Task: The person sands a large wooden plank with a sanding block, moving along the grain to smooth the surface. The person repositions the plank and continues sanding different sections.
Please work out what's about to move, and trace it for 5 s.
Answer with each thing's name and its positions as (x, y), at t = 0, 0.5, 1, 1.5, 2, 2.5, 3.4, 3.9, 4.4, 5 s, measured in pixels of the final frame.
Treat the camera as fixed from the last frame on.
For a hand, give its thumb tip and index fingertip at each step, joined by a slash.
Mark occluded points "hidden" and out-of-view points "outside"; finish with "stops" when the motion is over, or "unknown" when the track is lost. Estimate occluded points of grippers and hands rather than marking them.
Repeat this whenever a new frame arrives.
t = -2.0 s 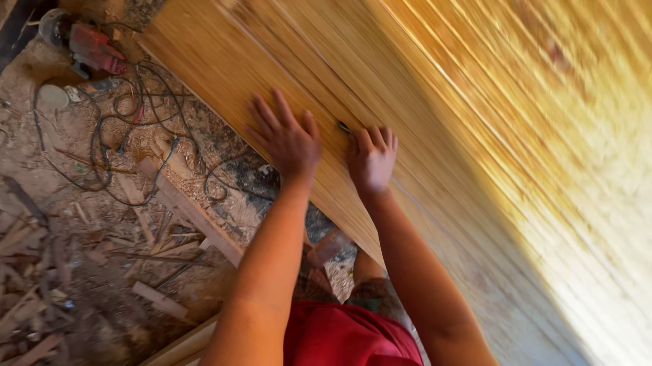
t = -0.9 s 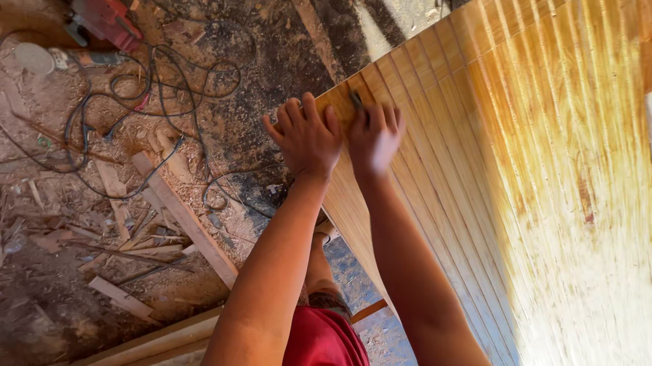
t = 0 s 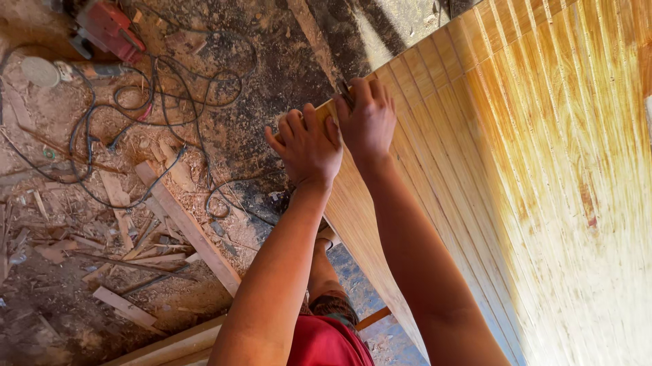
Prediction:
small dark folded sandpaper: (345, 91) (354, 111) (350, 101) (348, 92) (350, 91) (439, 242) (466, 295) (473, 321) (475, 327) (478, 328)
left hand: (327, 118)/(306, 108) (327, 118)/(306, 108) (328, 119)/(307, 110) (329, 116)/(308, 106) (328, 114)/(309, 107) (330, 112)/(310, 103) (461, 295)/(470, 294) (470, 316)/(476, 320) (474, 322)/(476, 325) (477, 325)/(482, 329)
right hand: (338, 96)/(352, 89) (357, 115)/(359, 117) (357, 107)/(356, 107) (352, 96)/(356, 101) (351, 98)/(354, 100) (438, 247)/(445, 246) outside (484, 365)/outside outside outside

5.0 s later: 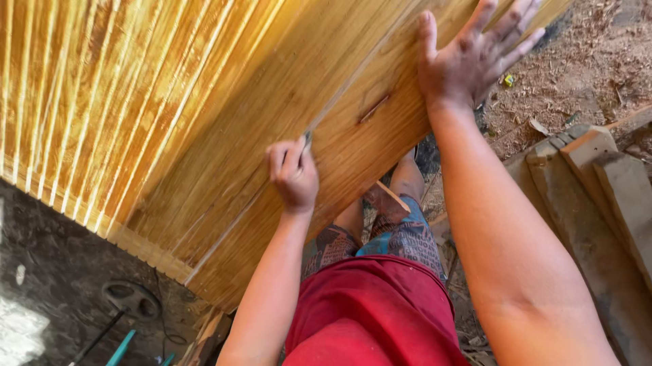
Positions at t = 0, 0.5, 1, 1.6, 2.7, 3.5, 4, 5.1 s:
small dark folded sandpaper: (307, 139) (306, 137) (325, 114) (316, 128) (343, 97) (376, 53) (390, 46) outside
left hand: (305, 138)/(304, 135) (313, 131)/(310, 128) (320, 122)/(318, 119) (323, 119)/(317, 114) (343, 104)/(340, 95) (371, 66)/(371, 57) (386, 55)/(388, 45) outside
right hand: (424, 9)/outside (426, 10)/outside (423, 10)/outside (421, 10)/outside (425, 18)/outside (428, 13)/outside (437, 14)/outside outside

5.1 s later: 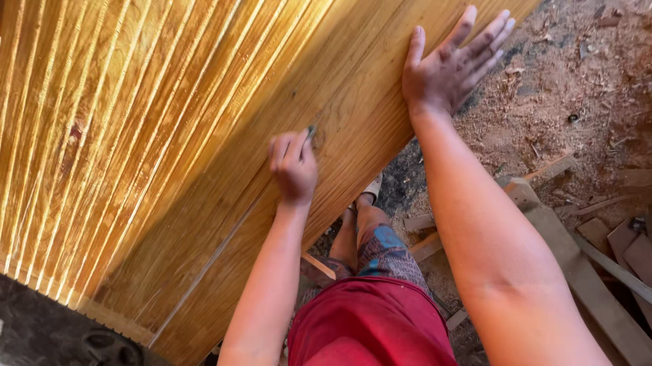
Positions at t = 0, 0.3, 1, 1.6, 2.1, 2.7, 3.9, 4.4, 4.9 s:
small dark folded sandpaper: (310, 132) (319, 125) (314, 126) (310, 129) (335, 105) (356, 75) (391, 41) (404, 17) (386, 44)
left hand: (310, 135)/(311, 129) (317, 129)/(317, 122) (314, 129)/(307, 134) (311, 125)/(308, 130) (337, 106)/(334, 113) (354, 87)/(349, 95) (389, 46)/(386, 54) (394, 31)/(390, 42) (381, 58)/(379, 67)

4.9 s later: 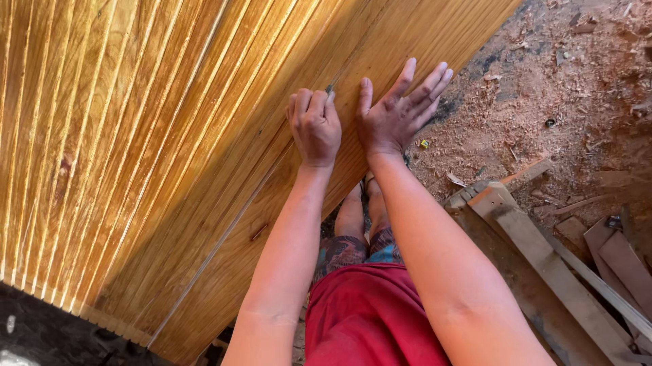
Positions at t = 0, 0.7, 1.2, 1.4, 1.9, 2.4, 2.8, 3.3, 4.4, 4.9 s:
small dark folded sandpaper: (329, 91) (325, 102) (346, 68) (361, 47) (357, 56) (382, 11) (359, 59) (364, 68) (337, 73) (353, 61)
left hand: (328, 100)/(327, 108) (326, 100)/(324, 108) (347, 70)/(345, 78) (358, 57)/(355, 63) (357, 59)/(355, 62) (379, 15)/(376, 18) (368, 83)/(324, 53) (358, 205)/(315, 209) (293, 173)/(274, 212) (301, 172)/(282, 208)
right hand: (368, 79)/(417, 61) (368, 76)/(419, 59) (369, 78)/(417, 58) (373, 80)/(417, 61) (375, 78)/(417, 59) (381, 79)/(412, 58) (360, 116)/(404, 71) (412, 106)/(413, 74) (337, 74)/(331, 72) (361, 53)/(348, 57)

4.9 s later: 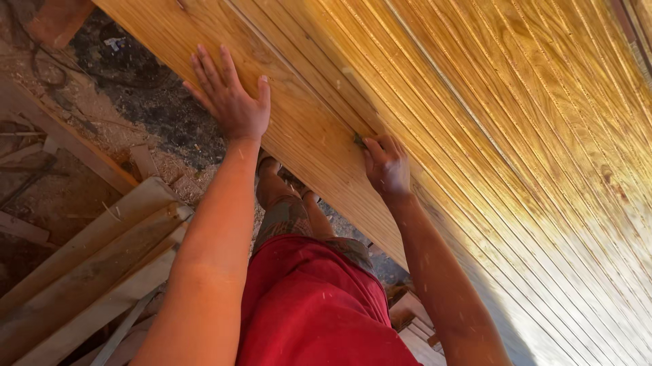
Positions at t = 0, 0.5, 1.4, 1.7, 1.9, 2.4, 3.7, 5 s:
small dark folded sandpaper: (360, 141) (365, 140) (367, 152) (344, 125) (366, 149) (353, 138) (360, 130) (369, 136)
right hand: (364, 148)/(365, 139) (370, 145)/(370, 141) (373, 155)/(373, 148) (351, 133)/(351, 125) (372, 155)/(373, 146) (354, 140)/(356, 133) (362, 133)/(363, 129) (375, 149)/(379, 140)

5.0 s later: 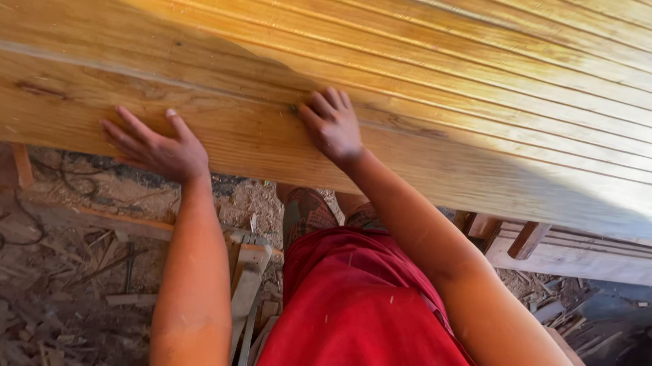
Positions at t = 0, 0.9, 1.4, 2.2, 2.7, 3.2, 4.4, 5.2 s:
small dark folded sandpaper: (296, 109) (443, 142) (482, 161) (476, 155) (474, 153) (512, 154) (527, 167) (406, 132)
left hand: (167, 108)/(115, 105) (171, 109)/(118, 110) (315, 142)/(276, 130) (372, 144)/(338, 139) (374, 143)/(343, 137) (372, 139)/(340, 133) (374, 145)/(341, 138) (380, 142)/(346, 135)
right hand: (311, 118)/(307, 108) (446, 142)/(446, 141) (485, 161)/(488, 160) (488, 157)/(487, 157) (483, 159)/(487, 157) (520, 161)/(525, 159) (525, 168)/(531, 169) (417, 143)/(415, 139)

